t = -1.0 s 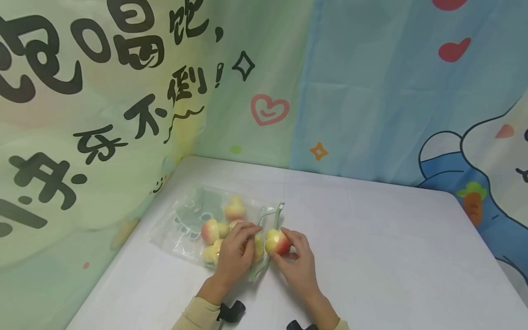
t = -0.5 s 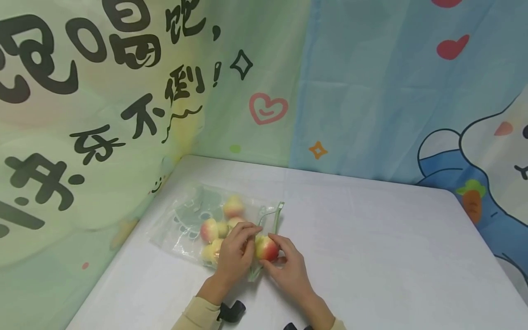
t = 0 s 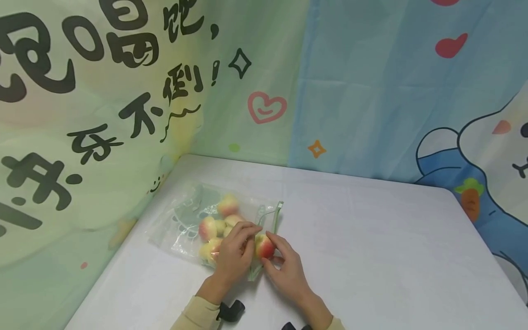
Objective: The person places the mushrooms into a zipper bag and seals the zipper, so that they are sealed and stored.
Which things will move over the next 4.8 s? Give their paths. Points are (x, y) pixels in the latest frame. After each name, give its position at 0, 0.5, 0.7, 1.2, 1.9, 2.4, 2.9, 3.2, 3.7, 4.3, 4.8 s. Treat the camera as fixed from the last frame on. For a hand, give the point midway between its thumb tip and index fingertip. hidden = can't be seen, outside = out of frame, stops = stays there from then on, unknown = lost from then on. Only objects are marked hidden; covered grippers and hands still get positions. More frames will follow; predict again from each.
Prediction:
left hand: (263, 231) (266, 232) (266, 232) (265, 232) (265, 231) (272, 239) (276, 244) (276, 237) (279, 195) (279, 195) (275, 187)
right hand: (270, 243) (271, 243) (270, 243) (268, 246) (278, 240) (278, 237) (289, 213) (286, 204) (286, 200) (280, 215) (279, 250)

